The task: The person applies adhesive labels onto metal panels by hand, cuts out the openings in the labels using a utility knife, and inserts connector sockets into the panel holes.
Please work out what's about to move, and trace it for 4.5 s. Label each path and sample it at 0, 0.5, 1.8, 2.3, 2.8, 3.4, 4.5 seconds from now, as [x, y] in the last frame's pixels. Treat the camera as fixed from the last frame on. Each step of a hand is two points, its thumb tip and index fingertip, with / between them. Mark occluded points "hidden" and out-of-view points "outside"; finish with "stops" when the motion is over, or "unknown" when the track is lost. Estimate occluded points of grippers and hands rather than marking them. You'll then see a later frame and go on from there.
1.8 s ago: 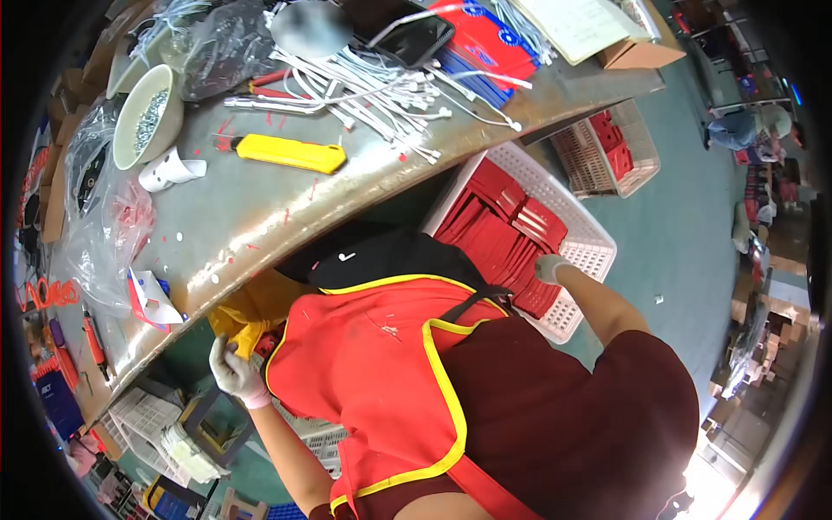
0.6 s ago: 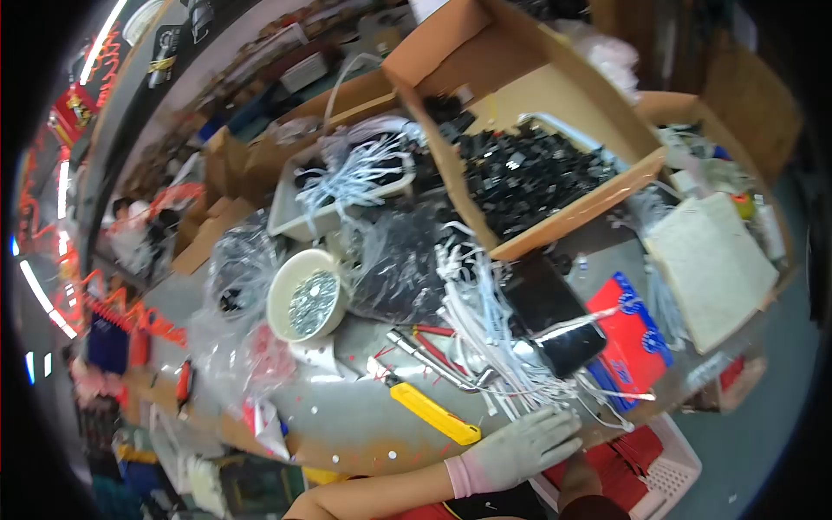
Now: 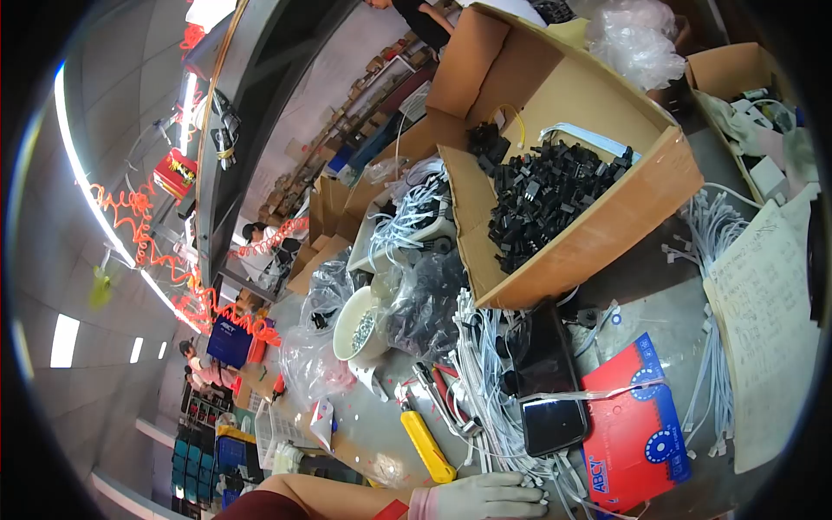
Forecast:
red MMA-300 metal panel: hidden hidden outside [312, 468] [277, 420] [296, 465] [321, 478]
stack of red metal panels: hidden hidden outside [314, 469] [259, 439] [292, 402] [292, 402]
red and blue IGBT label: [321, 424] [321, 424] [321, 424] [321, 424] [321, 424] [321, 424] [292, 425]
white label backing paper: [322, 422] [322, 422] [322, 422] [322, 422] [322, 422] [322, 422] [339, 401]
left hand: outside outside outside [295, 487]/[309, 479] [260, 458]/[269, 451] [267, 428]/[268, 425] [282, 432]/[278, 426]

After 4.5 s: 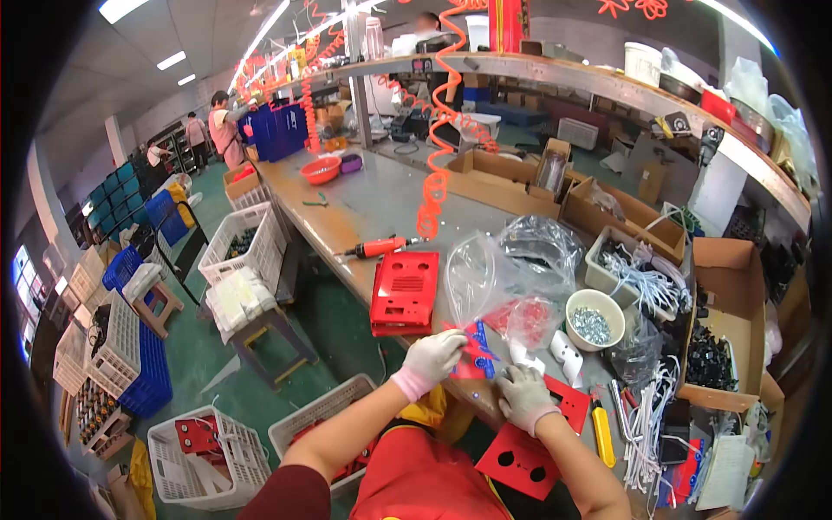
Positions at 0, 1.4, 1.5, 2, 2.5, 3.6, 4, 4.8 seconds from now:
red and blue IGBT label: [472, 351] [475, 396] [476, 404] [484, 427] [469, 410] [466, 451] [466, 436] [484, 428]
left hand: [461, 354]/[463, 344] [462, 390]/[468, 389] [471, 398]/[475, 398] [480, 419]/[484, 418] [459, 401]/[465, 402] [464, 479]/[476, 416] [467, 465]/[474, 404] [480, 454]/[476, 392]
right hand: [501, 400]/[497, 384] [489, 377]/[491, 374] [490, 385]/[493, 383] [505, 414]/[513, 396] [494, 395]/[499, 392] [474, 466]/[459, 470] [476, 451]/[464, 459] [491, 444]/[479, 449]

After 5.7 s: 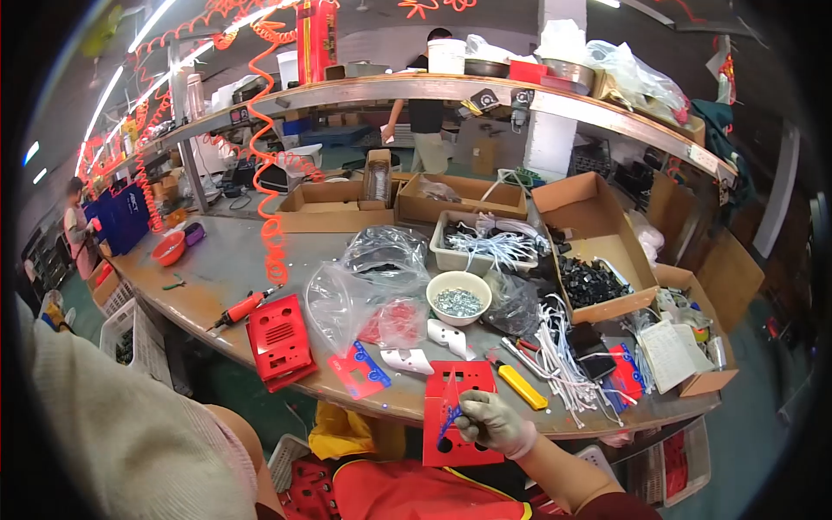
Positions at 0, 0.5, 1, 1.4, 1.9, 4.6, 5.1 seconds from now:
red and blue IGBT label: [450, 403] [461, 411] [476, 405] [492, 403] [501, 397] hidden hidden
left hand: [242, 290]/[161, 185] [269, 298]/[209, 225] [283, 306]/[237, 250] [346, 318]/[286, 232] [484, 432]/[479, 406] unknown
right hand: [464, 402]/[459, 408] [472, 402]/[468, 411] [486, 403]/[484, 406] [500, 396]/[494, 404] [485, 421]/[482, 421] unknown

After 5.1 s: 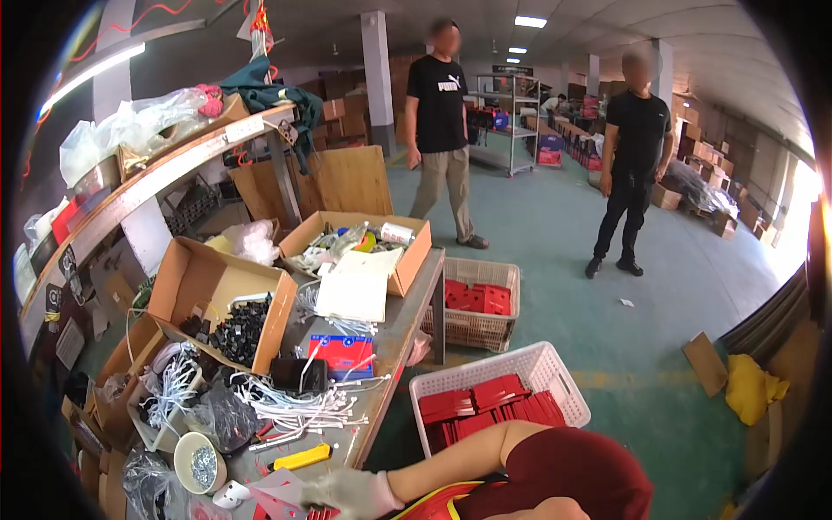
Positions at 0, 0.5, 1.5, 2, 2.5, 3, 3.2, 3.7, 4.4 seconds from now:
red MMA-300 metal panel: [306, 511] [306, 511] [306, 511] [306, 511] [306, 511] [306, 511] outside [359, 518] outside
red and blue IGBT label: hidden hidden [273, 517] outside outside [258, 445] [261, 435] [289, 477] [291, 485]
white label backing paper: hidden hidden [310, 467] [231, 469] [223, 519] stops

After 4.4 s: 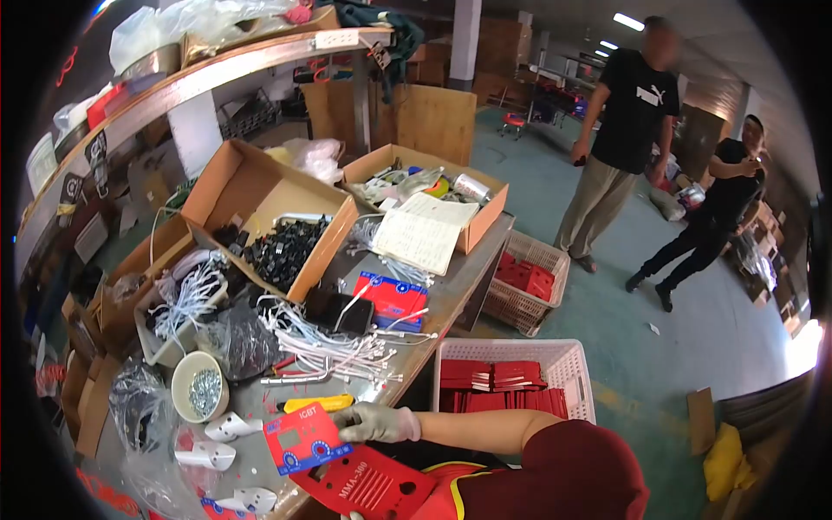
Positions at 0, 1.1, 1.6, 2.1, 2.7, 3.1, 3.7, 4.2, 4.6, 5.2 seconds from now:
red and blue IGBT label: [307, 439] [305, 471] [318, 440] [304, 440] [316, 458] [314, 463] [311, 463] [330, 465] stops
left hand: [356, 511]/[345, 506] [288, 519]/[278, 511] [349, 510]/[334, 505] [356, 515]/[354, 507] [279, 499]/[284, 490] [284, 489]/[291, 490] [292, 491]/[299, 494] [313, 492]/[316, 496] stops
right hand: [340, 437]/[320, 435] [335, 464]/[336, 466] [351, 438]/[333, 437] [345, 431]/[333, 432] [347, 449]/[337, 449] [353, 445]/[347, 446] [340, 436]/[347, 438] [361, 442]/[372, 442] stops

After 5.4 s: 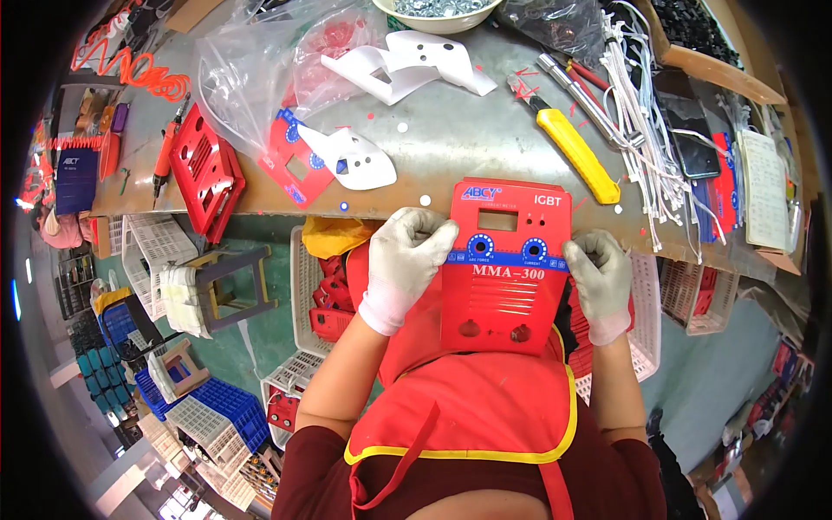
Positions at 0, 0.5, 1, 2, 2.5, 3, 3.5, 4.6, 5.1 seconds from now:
left hand: [450, 227]/[445, 235] [451, 226]/[446, 234] [452, 225]/[444, 234] [452, 227]/[443, 235] [454, 228]/[444, 235] [455, 228]/[444, 234] [459, 240]/[434, 230] [454, 250]/[456, 235] [454, 249]/[462, 243]
right hand: [570, 246]/[575, 259] [570, 248]/[575, 257] [570, 249]/[575, 258] [569, 248]/[575, 259] [569, 246]/[574, 257] [570, 247]/[574, 258] [569, 251]/[597, 238] [615, 239]/[622, 215] [744, 68]/[746, 56]

